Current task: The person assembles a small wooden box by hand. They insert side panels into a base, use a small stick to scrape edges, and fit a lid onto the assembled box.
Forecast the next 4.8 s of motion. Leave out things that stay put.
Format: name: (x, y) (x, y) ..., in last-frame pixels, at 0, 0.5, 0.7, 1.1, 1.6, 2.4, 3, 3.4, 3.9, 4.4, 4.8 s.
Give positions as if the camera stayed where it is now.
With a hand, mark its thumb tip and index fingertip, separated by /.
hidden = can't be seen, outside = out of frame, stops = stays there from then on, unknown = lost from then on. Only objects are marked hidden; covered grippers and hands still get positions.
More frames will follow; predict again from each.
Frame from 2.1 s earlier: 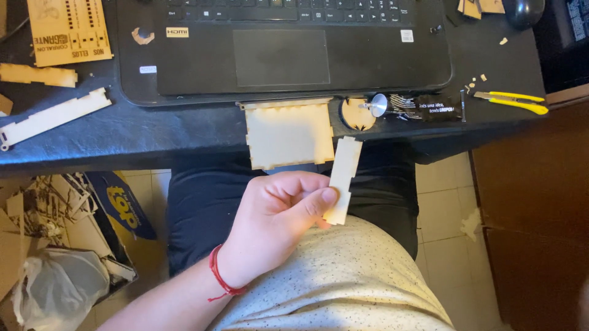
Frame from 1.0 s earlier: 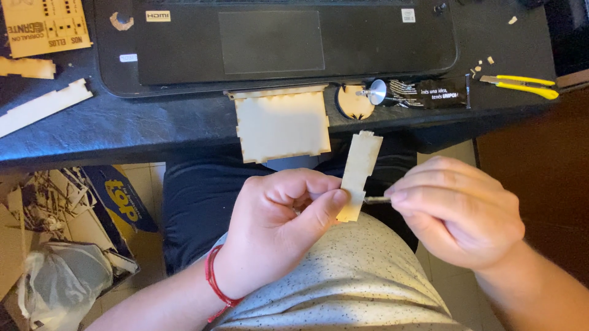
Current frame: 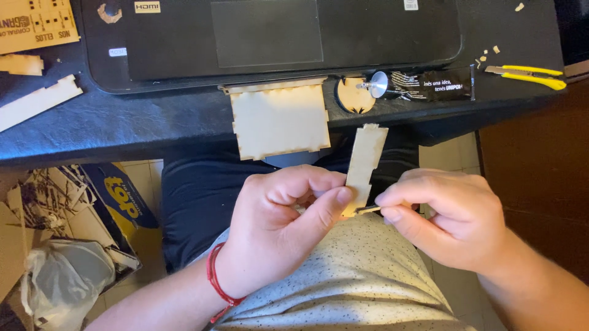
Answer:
short notched wooden panel: (364, 170) (365, 172) (365, 173) (365, 170) (304, 156) (298, 163) (295, 162) stops
small wooden stick: (369, 210) (388, 205) (379, 205) (379, 205) (404, 122) (372, 96) (385, 91) (438, 72) outside (376, 110) (370, 98)
left hand: (347, 194)/(349, 202) (351, 192)/(352, 201) (352, 193)/(355, 200) (352, 189)/(352, 200) (303, 177)/(299, 173) (299, 183)/(292, 182) (299, 184)/(288, 179) (297, 185)/(286, 183) (296, 182)/(290, 182) (296, 181)/(286, 179) (295, 179)/(288, 176)
right hand: (386, 204)/(384, 205) (405, 202)/(401, 201) (393, 200)/(390, 203) (395, 201)/(392, 201) (417, 125)/(417, 126) (385, 108)/(378, 107) (398, 106)/(393, 108) (454, 78)/(451, 91) outside (389, 120)/(384, 122) (379, 108)/(376, 110)

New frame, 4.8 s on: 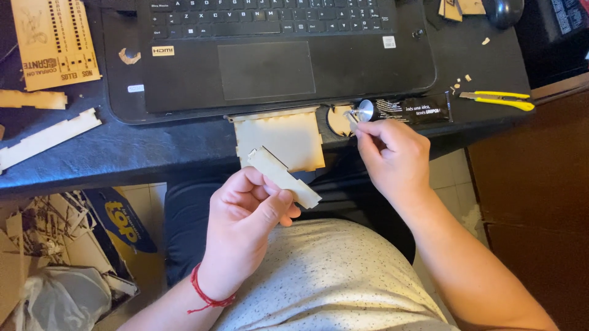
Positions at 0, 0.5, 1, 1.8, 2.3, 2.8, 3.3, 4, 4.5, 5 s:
short notched wooden panel: (284, 177) (284, 176) (288, 162) (311, 138) (313, 140) (319, 143) (323, 150) (372, 286) (376, 292) (380, 295)
small wooden stick: (353, 120) (395, 82) (555, 20) (368, 178) (365, 188) (372, 183) (389, 196) (402, 252) stops
left hand: (287, 193)/(281, 191) (287, 191)/(279, 189) (292, 179)/(284, 181) (318, 161)/(304, 165) (319, 161)/(303, 167) (324, 165)/(309, 170) (322, 171)/(308, 162) (329, 298)/(346, 294) (335, 303)/(348, 302) (337, 310)/(350, 309)
right hand: (362, 129)/(359, 130) (404, 93)/(400, 103) (558, 39)/outside (374, 189)/(384, 194) (375, 199)/(386, 205) (387, 196)/(391, 192) (405, 213)/(409, 201) (425, 244)/(425, 244) (416, 236)/(418, 239) (424, 245)/(421, 240)

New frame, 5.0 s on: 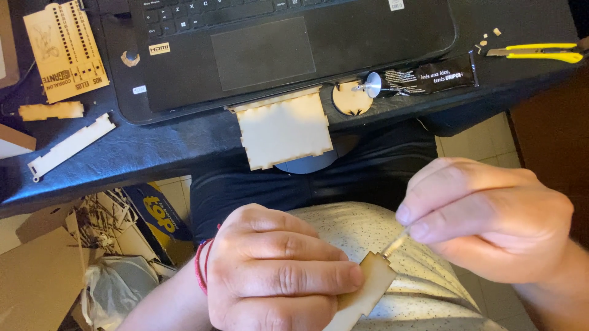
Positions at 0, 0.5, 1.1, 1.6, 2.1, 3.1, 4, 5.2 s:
short notched wooden panel: (359, 296) (360, 298) (284, 265) (192, 171) (239, 155) (212, 171) (237, 142) (242, 140)
small wooden stick: (396, 245) (399, 250) (416, 127) (367, 111) (373, 99) stops
wooden box base with wall: (283, 129) (283, 129) (283, 129) (283, 129) (283, 129) (283, 129) (285, 142) (290, 144)
left hand: (305, 314)/(331, 309) (305, 313)/(331, 309) (263, 269)/(282, 257) (203, 183)/(182, 182) (223, 175)/(231, 167) (192, 190)/(200, 179) (219, 161)/(220, 146) (231, 158)/(232, 148)
right hand: (420, 238)/(417, 232) (423, 241)/(417, 238) (422, 138)/(437, 134) (381, 109)/(379, 115) (404, 128)/(397, 126) (327, 173)/(321, 183) (317, 144)/(313, 151) (315, 150)/(314, 160)

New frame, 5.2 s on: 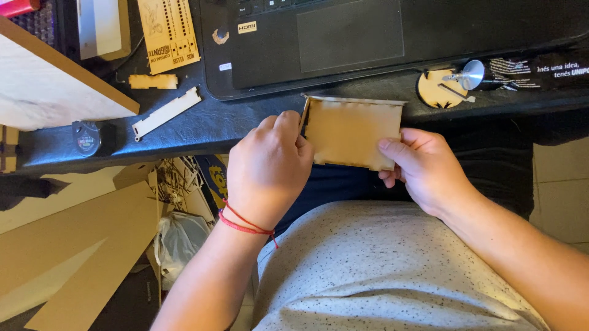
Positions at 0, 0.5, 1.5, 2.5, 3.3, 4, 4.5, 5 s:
short notched wooden panel: (303, 123) (308, 122) (348, 107) (330, 112) (290, 102) stops
wooden box base with wall: (353, 132) (356, 133) (378, 105) (374, 106) (352, 101) stops
long wooden panel with hinge loop: (167, 112) (167, 112) (167, 112) (167, 112) (167, 112) (167, 112) (177, 99) (192, 136)
left hand: (291, 139)/(293, 130) (292, 137)/(299, 119) (317, 160)/(297, 99) (323, 161)/(306, 78) (178, 169)/(159, 180) (170, 161)/(166, 156) (165, 112)/(158, 85) (187, 151)/(180, 134)
right hand: (377, 141)/(375, 152) (376, 144)/(375, 157) (411, 137)/(398, 125) (385, 140)/(376, 141) (379, 168)/(365, 168) (375, 170)/(360, 174) (381, 171)/(363, 175) (367, 182)/(348, 188)

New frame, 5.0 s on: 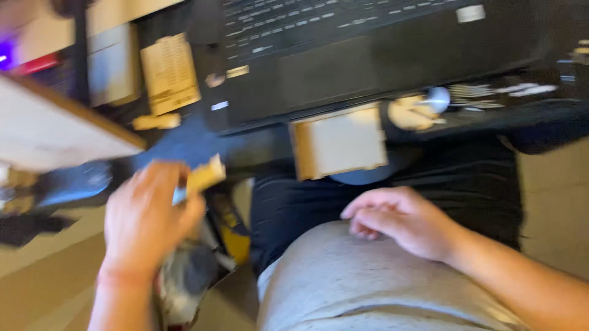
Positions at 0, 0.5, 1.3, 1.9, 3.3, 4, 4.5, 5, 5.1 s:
small wooden stick: (426, 116) (426, 116) (426, 116) (426, 116) (415, 97) (435, 127) (433, 123) (437, 123) (438, 121)
long wooden panel with hinge loop: (195, 181) (341, 198) (342, 141) (358, 118) (359, 119) (377, 169) (380, 174) (382, 176) (383, 178)
left hand: (191, 195)/(184, 180) (312, 220)/(291, 201) (338, 146)/(363, 144) (357, 120)/(363, 144) (354, 120)/(367, 141) (370, 177)/(353, 211) (372, 182)/(351, 213) (375, 186)/(351, 215) (375, 188)/(354, 218)
right hand: (358, 213)/(343, 219) (366, 231)/(371, 244) (445, 114)/(436, 99) (435, 117)/(437, 95) (428, 101)/(424, 108) (468, 117)/(462, 123) (462, 116)/(458, 124) (466, 115)/(460, 123) (471, 110)/(464, 124)

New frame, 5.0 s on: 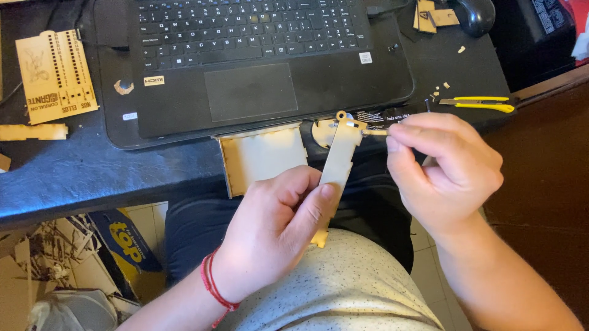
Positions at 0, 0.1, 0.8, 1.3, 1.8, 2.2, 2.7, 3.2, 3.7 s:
small wooden stick: (375, 132) (377, 130) (377, 136) (381, 136) (379, 155) (404, 146) (364, 186) (365, 187) (371, 185)
long wooden panel with hinge loop: (334, 178) (335, 180) (336, 185) (337, 187) (339, 194) (340, 197) (339, 200) (339, 194) (344, 193)
left hand: (331, 186)/(309, 215) (331, 188)/(312, 218) (332, 192)/(310, 221) (334, 194)/(310, 223) (333, 200)/(311, 230) (331, 206)/(316, 234) (334, 204)/(300, 233) (333, 206)/(304, 233) (339, 202)/(313, 231)
right hand: (396, 126)/(394, 131) (399, 122)/(397, 132) (395, 129)/(399, 137) (396, 130)/(402, 137) (393, 149)/(399, 157) (417, 144)/(431, 148) (377, 183)/(388, 186) (383, 185)/(387, 193) (378, 192)/(395, 188)

